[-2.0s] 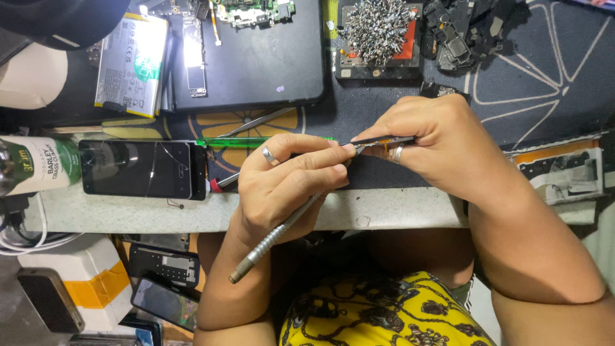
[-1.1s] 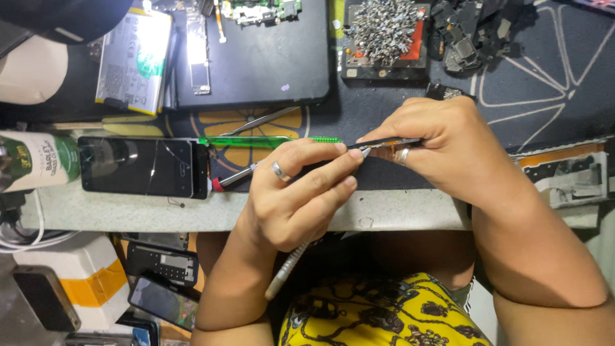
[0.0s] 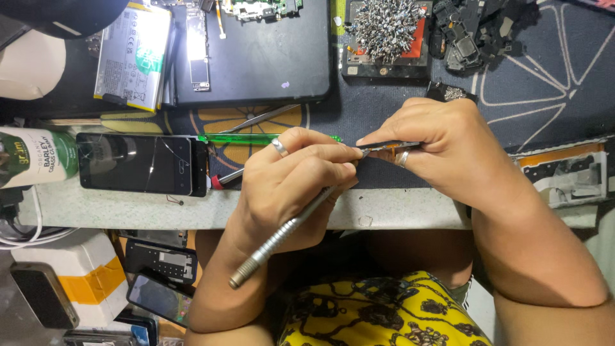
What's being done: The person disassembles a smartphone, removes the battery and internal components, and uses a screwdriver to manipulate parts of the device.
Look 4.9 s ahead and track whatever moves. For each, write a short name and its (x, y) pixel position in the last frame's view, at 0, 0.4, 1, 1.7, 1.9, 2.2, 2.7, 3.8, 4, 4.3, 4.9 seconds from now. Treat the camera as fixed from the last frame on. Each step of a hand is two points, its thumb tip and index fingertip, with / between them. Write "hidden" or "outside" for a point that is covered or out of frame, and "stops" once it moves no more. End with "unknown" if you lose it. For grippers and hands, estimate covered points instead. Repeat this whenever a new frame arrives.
silver metal precision knife: (299, 219) (316, 236) (305, 228) (311, 230) (320, 233) (329, 235) (328, 240) (318, 235) (317, 235) (317, 232) (313, 231)
left hand: (352, 175)/(343, 173) (344, 184)/(346, 177) (342, 177)/(340, 175) (344, 179)/(346, 175) (349, 183)/(350, 175) (356, 191)/(351, 184) (357, 192)/(353, 184) (350, 194)/(349, 181) (351, 191)/(350, 179) (350, 191)/(351, 178) (347, 186)/(351, 179)

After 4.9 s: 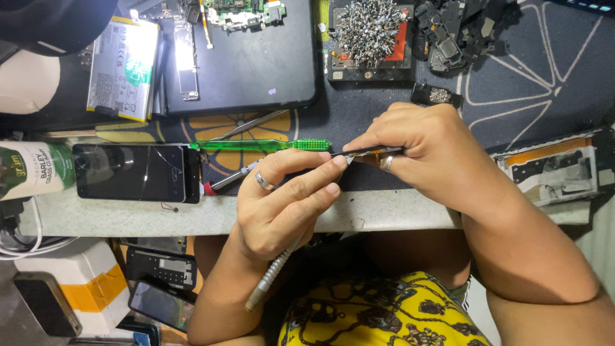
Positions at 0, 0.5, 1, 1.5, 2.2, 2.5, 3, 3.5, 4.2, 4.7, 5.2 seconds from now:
silver metal precision knife: (298, 235) (300, 234) (298, 231) (306, 237) (304, 238) (303, 235) (308, 239) (308, 240) (282, 243) (304, 231) (310, 228)
left hand: (331, 189)/(333, 183) (332, 187)/(334, 180) (340, 178)/(338, 177) (332, 187)/(334, 187) (336, 184)/(337, 188) (340, 182)/(334, 187) (340, 186)/(335, 187) (344, 185)/(336, 187) (329, 190)/(313, 194) (339, 193)/(341, 190) (346, 187)/(347, 184)
right hand: (371, 161)/(351, 144) (369, 161)/(351, 145) (370, 159)/(352, 145) (363, 161)/(346, 147) (358, 162)/(346, 149) (360, 162)/(347, 148) (365, 160)/(348, 148) (361, 162)/(347, 150) (379, 158)/(359, 144) (372, 156)/(354, 143) (367, 160)/(347, 146)

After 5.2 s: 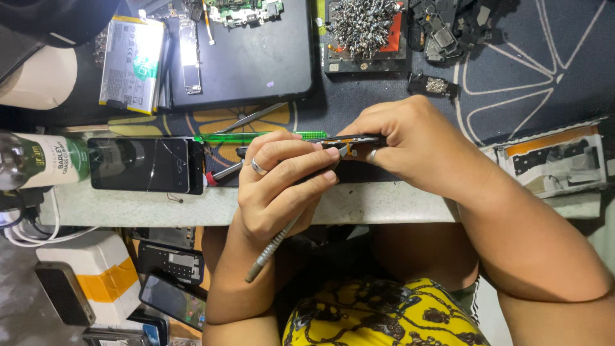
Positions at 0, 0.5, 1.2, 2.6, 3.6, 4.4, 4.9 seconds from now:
silver metal precision knife: (295, 217) (292, 217) (294, 221) (293, 221) (289, 218) (308, 226) (289, 214)

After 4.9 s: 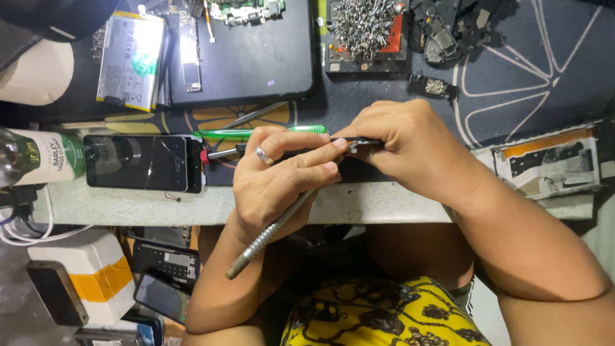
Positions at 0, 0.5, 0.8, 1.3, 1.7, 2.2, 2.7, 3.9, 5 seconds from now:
silver metal precision knife: (290, 211) (290, 213) (290, 215) (290, 214) (297, 219) (303, 221) (311, 226) (323, 219) (309, 227)
left hand: (339, 170)/(330, 169) (337, 170)/(330, 170) (336, 172)/(329, 172) (336, 172)/(328, 171) (338, 171)/(332, 169) (338, 176)/(333, 174) (334, 184)/(333, 183) (332, 180)/(326, 193) (330, 181)/(328, 179)
right hand: (351, 154)/(337, 136) (354, 154)/(336, 136) (356, 154)/(337, 137) (354, 155)/(337, 137) (356, 154)/(337, 137) (356, 156)/(338, 137) (357, 153)/(335, 137) (360, 150)/(353, 129) (359, 153)/(353, 130)

